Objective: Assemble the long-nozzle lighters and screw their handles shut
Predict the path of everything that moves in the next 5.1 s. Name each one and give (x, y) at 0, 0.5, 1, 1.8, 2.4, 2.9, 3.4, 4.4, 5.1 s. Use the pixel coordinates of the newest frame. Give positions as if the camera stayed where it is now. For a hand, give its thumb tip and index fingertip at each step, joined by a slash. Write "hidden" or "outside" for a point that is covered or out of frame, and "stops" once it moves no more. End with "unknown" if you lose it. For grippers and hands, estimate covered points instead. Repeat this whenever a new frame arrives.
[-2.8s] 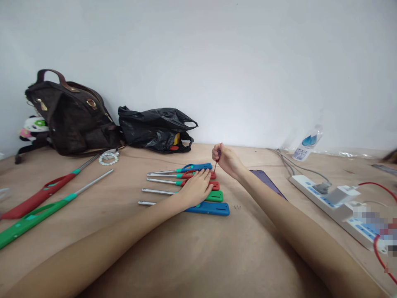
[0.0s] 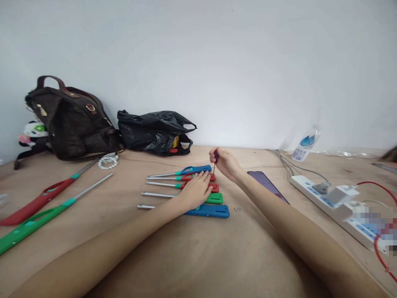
small purple-handled screwdriver: (215, 161) (216, 161) (216, 160) (234, 167) (235, 167) (236, 169) (234, 166) (239, 164) (238, 197)
right hand: (216, 147)/(214, 154) (218, 145)/(217, 153) (219, 144)/(215, 153) (213, 173)/(212, 172) (213, 173)/(213, 173) (213, 173)/(214, 173) (214, 174)/(213, 172) (218, 174)/(215, 175) (238, 208)/(236, 209)

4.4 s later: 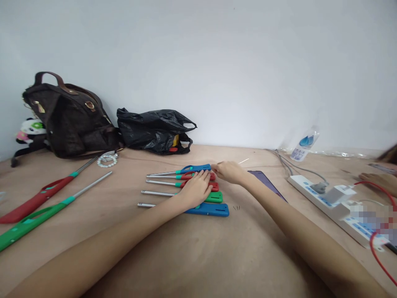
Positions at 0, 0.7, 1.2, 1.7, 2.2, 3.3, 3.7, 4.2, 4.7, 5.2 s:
small purple-handled screwdriver: (239, 163) (238, 196) (222, 156) (217, 160) stops
blue long-nozzle lighter: (202, 209) (202, 209) (202, 209) (203, 220) stops
green long-nozzle lighter: (210, 197) (210, 197) (210, 197) (208, 205) stops
left hand: (211, 185)/(211, 174) (211, 185)/(211, 175) (212, 175)/(209, 166) (213, 185)/(211, 176) stops
right hand: (218, 173)/(215, 174) (238, 206)/(236, 208) (216, 149)/(216, 154) (214, 150)/(214, 155) (211, 153)/(213, 153) (219, 144)/(217, 154) (216, 146)/(215, 154) (216, 146)/(212, 155) (216, 147)/(216, 153) (216, 148)/(216, 154)

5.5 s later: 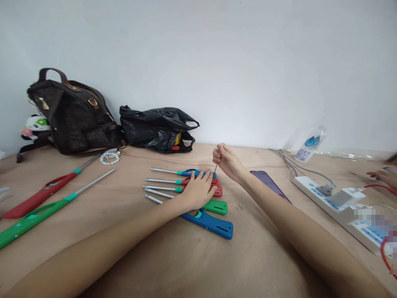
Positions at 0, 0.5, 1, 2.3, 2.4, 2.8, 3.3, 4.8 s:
small purple-handled screwdriver: (218, 161) (218, 159) (218, 159) (217, 159) (217, 159) (218, 158) hidden (241, 177)
left hand: (215, 186)/(213, 174) (215, 186)/(213, 174) (215, 186)/(214, 174) (215, 186)/(214, 174) (215, 186)/(214, 174) (215, 186)/(214, 174) (215, 186)/(212, 171) (219, 206)/(214, 177)
right hand: (220, 145)/(219, 152) (220, 144)/(220, 154) (221, 143)/(218, 154) (217, 146)/(218, 154) (220, 144)/(217, 154) (224, 141)/(218, 151) (211, 171)/(215, 174) (235, 180)/(231, 183)

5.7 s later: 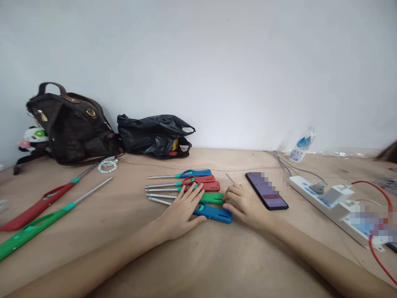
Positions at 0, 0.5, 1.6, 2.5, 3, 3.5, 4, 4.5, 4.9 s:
blue long-nozzle lighter: (206, 212) (203, 212) (218, 209) (203, 234) (203, 229) (202, 228) (204, 240) stops
green long-nozzle lighter: (209, 198) (200, 198) stops
red long-nozzle lighter: (207, 187) (199, 187) stops
left hand: (206, 218)/(208, 192) (186, 212)/(193, 207) (178, 208)/(182, 200) (199, 252)/(188, 234) (196, 218)/(196, 215) (185, 229)/(187, 221) (180, 230)/(181, 227) (197, 236)/(190, 236) (198, 241)/(203, 239)
right hand: (224, 205)/(224, 205) (222, 224)/(219, 214) (229, 215)/(228, 215) (215, 246)/(209, 233) (217, 226)/(214, 229) (218, 218)/(218, 227) (216, 248)/(216, 241) (217, 242)/(214, 241) (220, 244)/(211, 239)

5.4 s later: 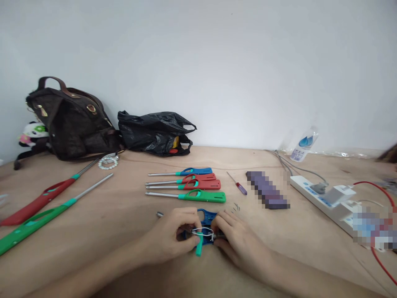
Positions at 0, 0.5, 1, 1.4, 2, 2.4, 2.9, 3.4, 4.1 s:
blue long-nozzle lighter: (205, 236) (206, 244) (204, 235) (209, 230) (207, 233) stops
green plastic trigger: (200, 245) (190, 288) (190, 288) (191, 287) (200, 237) (204, 242) stops
lighter nozzle with wired inner mechanism: (194, 231) (192, 233) (193, 235) (203, 225) (210, 226) (191, 226) stops
left hand: (202, 239)/(197, 243) (198, 249)/(193, 240) (193, 245)/(191, 245) (195, 270)/(201, 253) (200, 236)/(207, 231) (181, 198)/(187, 197) (177, 194)/(184, 196) (174, 195)/(179, 188) (172, 192)/(178, 192)
right hand: (220, 239)/(213, 238) (213, 249)/(213, 238) (214, 237)/(212, 235) (219, 229)/(213, 220) (221, 212)/(216, 210) (216, 200)/(214, 197) (219, 204)/(224, 209) (220, 197)/(217, 197) (220, 196)/(217, 198)

